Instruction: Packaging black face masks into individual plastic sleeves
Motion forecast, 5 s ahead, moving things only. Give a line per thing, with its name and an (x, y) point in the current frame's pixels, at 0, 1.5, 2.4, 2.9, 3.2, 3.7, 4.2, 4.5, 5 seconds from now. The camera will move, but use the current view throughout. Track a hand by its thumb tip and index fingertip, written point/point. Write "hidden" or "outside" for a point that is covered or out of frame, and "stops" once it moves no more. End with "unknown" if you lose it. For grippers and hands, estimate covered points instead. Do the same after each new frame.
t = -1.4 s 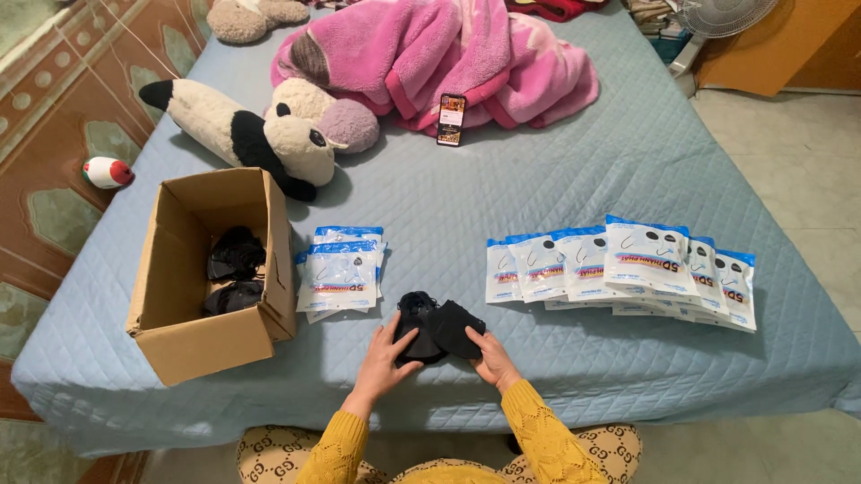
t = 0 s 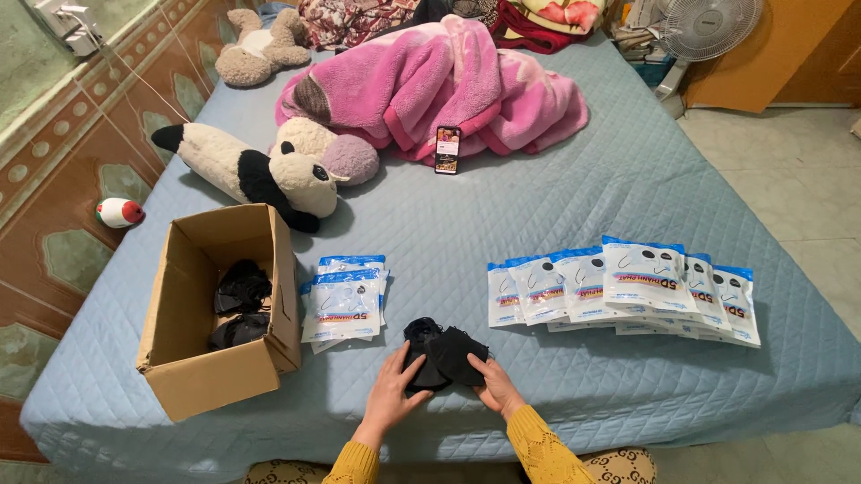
small bunch of black face masks: (457, 356) (461, 355) (476, 360) (472, 361) (473, 361) (474, 358) (480, 347) (477, 349) (474, 350)
left hand: (429, 392)/(424, 356) (428, 390)/(422, 355) (440, 361)/(429, 332) (447, 361)/(443, 343) (448, 359)/(447, 356) (420, 350)/(422, 347) (391, 358)/(394, 348) (384, 361)/(389, 349) (383, 360)/(388, 351)
right hand: (468, 356)/(454, 351) (473, 355)/(459, 348) (497, 354)/(474, 351) (484, 360)/(470, 359) (482, 360)/(470, 356) (482, 361)/(473, 356) (494, 356)/(483, 349) (491, 357)/(480, 351) (486, 360)/(478, 356)

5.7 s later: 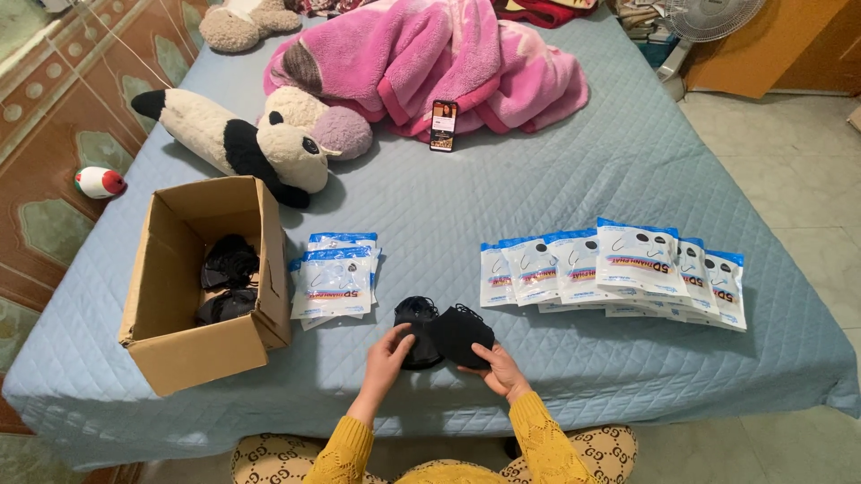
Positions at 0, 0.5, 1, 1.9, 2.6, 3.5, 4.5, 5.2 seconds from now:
left hand: (411, 339)/(410, 329) (422, 340)/(424, 339) (387, 326)/(387, 322) (380, 341)/(382, 328) (434, 345)/(430, 325) (381, 340)/(382, 332) (422, 340)/(419, 323) (426, 340)/(427, 337)
right hand: (473, 346)/(466, 336) (468, 352)/(463, 343) (485, 340)/(476, 334) (487, 333)/(469, 333) (474, 343)/(462, 341) (486, 335)/(473, 331) stops

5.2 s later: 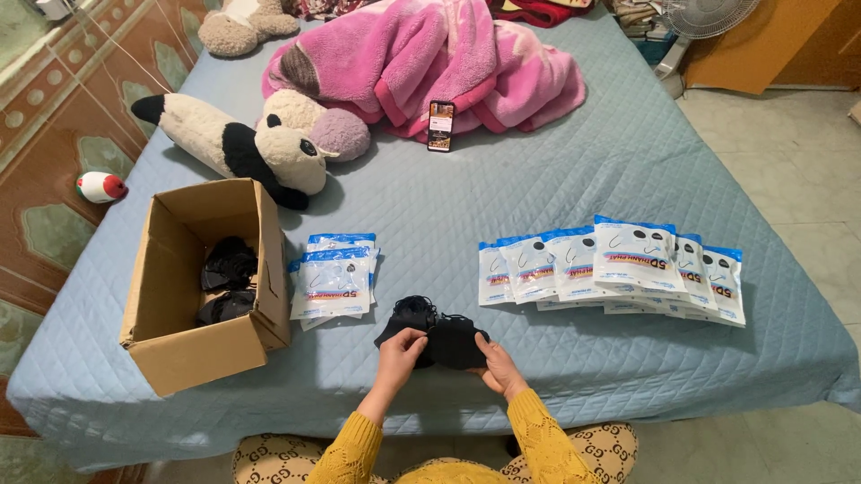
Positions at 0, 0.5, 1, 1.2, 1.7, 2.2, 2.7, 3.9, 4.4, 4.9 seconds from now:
left hand: (425, 340)/(426, 337) (380, 324)/(382, 320) (382, 344)/(380, 331) (382, 338)/(379, 325) (433, 344)/(428, 321) (432, 341)/(432, 332) (402, 326)/(401, 322) (400, 336)/(398, 323) (411, 344)/(397, 334) (421, 357)/(405, 338)
right hand: (478, 334)/(468, 340) (488, 327)/(471, 329) (489, 326)/(470, 327) (485, 330)/(469, 330) (480, 333)/(463, 333) (476, 334)/(464, 336) (477, 335)/(468, 333) (426, 339)/(431, 314) (431, 358)/(447, 337) (423, 355)/(442, 334)

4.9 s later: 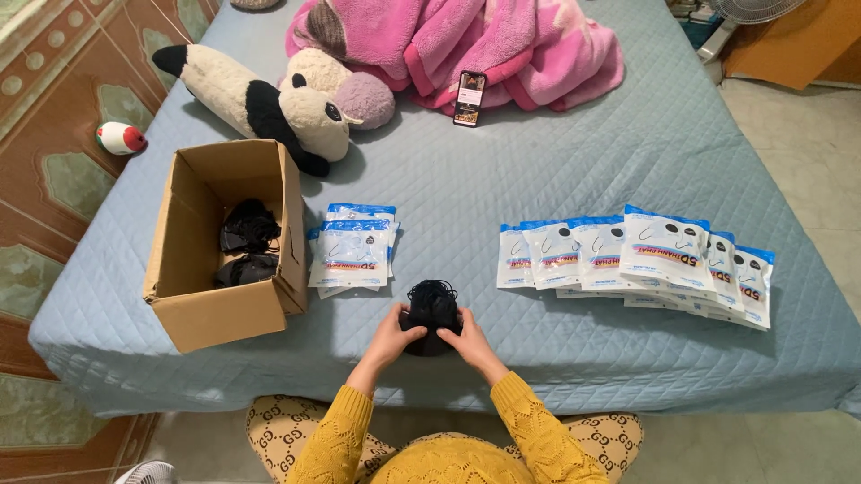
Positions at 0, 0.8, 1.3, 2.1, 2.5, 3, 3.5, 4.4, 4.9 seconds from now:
stack of black face masks: (430, 319) (391, 355) (368, 338) (366, 333) (370, 334) (373, 332) (375, 332) (404, 342) (410, 350)
white and blue plastic mask sleeve: (350, 254) (350, 254) (350, 254) (344, 252) (352, 252) (366, 243) (428, 272) (440, 292) (446, 298)
left hand: (429, 332)/(414, 312) (410, 358)/(406, 321) (391, 337)/(382, 316) (388, 334)/(381, 316) (389, 332)/(381, 313) (387, 331)/(378, 308) (387, 332)/(379, 310) (409, 331)/(402, 305) (419, 340)/(405, 306)
right hand: (432, 329)/(451, 310) (405, 348)/(404, 332) (361, 284)/(361, 272) (357, 287)/(369, 281) (364, 284)/(372, 282) (387, 258)/(388, 258) (436, 315)/(440, 298) (434, 324)/(427, 306) (429, 325)/(434, 328)

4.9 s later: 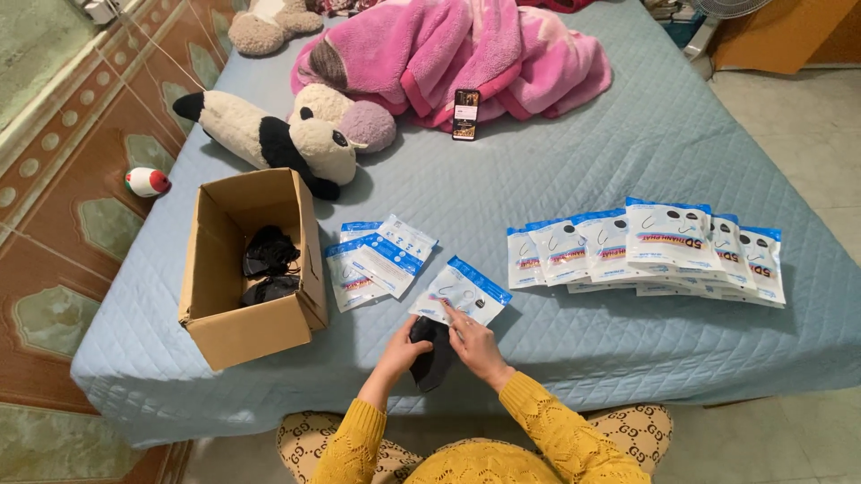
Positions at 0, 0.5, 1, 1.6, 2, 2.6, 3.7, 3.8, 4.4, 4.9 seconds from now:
white and blue plastic mask sleeve: (460, 296) (464, 305) (462, 314) (442, 321) (452, 323) (474, 312) (711, 236) (713, 235) (698, 202) (515, 238)
left hand: (438, 345)/(421, 314) (435, 322)/(421, 313) (429, 330)/(436, 334) (429, 352)/(430, 341) (403, 333)/(406, 334) (454, 344)/(458, 335) (432, 335)/(436, 328) (431, 334)/(436, 328) (423, 335)/(428, 329) (412, 335)/(418, 328)
right hand: (447, 327)/(451, 330) (451, 333)/(454, 337) (452, 344)/(446, 320) (449, 349)/(443, 327) (459, 349)/(457, 342) (483, 334)/(476, 329) (721, 254)/(712, 256) (722, 254)/(712, 258) (708, 224)/(705, 228) (524, 254)/(516, 264)

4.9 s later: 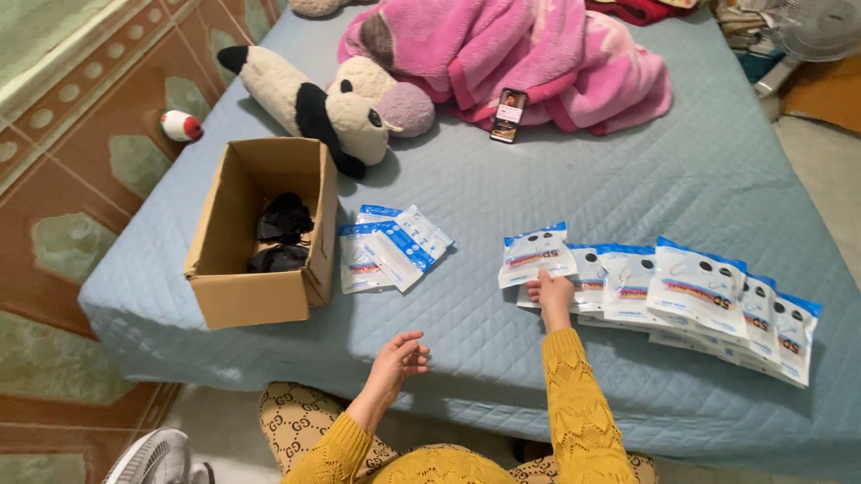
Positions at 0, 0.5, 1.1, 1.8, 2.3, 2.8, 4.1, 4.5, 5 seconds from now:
white and blue plastic mask sleeve: (537, 255) (518, 256) stops
bundle of black face masks: (278, 259) (278, 259) (278, 259) (276, 278) (268, 270) (279, 283) (271, 241) (281, 228) (262, 197)
left hand: (414, 341)/(422, 334) (334, 309)/(346, 297) (269, 253)/(277, 242) (278, 297)/(285, 280) (261, 279)/(273, 269) (273, 291)/(263, 284) (265, 243)/(267, 225) (271, 230)/(267, 216) (250, 204)/(248, 195)
right hand: (543, 272)/(533, 281) (464, 309)/(461, 302) (430, 321)/(428, 315) stops

